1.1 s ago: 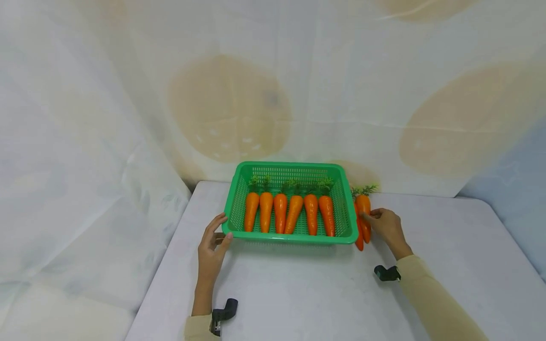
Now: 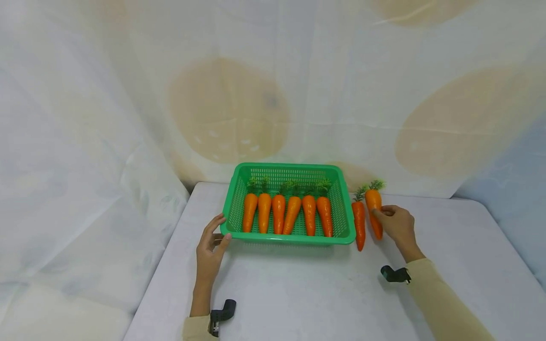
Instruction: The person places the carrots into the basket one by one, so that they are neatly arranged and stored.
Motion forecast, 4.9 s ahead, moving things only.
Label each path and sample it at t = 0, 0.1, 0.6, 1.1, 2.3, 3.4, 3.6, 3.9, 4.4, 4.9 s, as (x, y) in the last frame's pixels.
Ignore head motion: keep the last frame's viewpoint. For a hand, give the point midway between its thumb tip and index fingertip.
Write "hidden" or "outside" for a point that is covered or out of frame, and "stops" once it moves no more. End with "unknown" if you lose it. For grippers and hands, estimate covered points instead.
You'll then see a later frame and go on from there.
light orange toy carrot: (375, 211) (376, 209) (382, 208) (384, 205) (370, 195) (322, 194) (315, 195) (307, 199) (295, 203) (289, 206)
right hand: (379, 210) (380, 209) (385, 207) (388, 204) (375, 193) (324, 193) (318, 194) (310, 198) (298, 203) (292, 207)

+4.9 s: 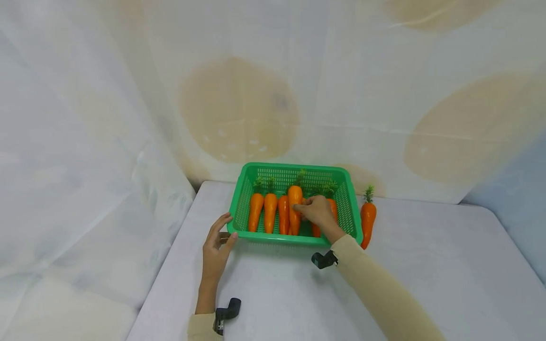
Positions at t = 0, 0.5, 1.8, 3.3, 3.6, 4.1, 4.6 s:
right hand: (298, 208) (296, 211) (317, 199) (374, 209) (375, 214) (371, 221) (372, 223)

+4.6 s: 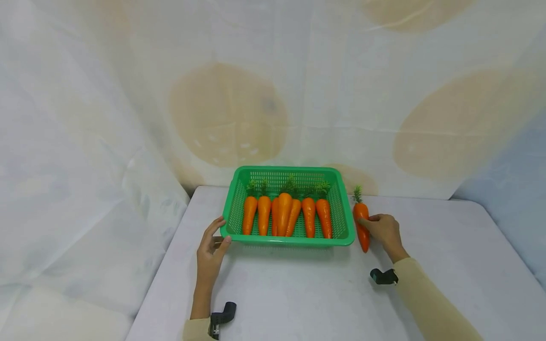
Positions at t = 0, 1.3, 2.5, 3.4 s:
dark orange toy carrot: (362, 224) (358, 205) (330, 197) (310, 207)
right hand: (365, 221) (362, 199) (333, 192) (313, 204)

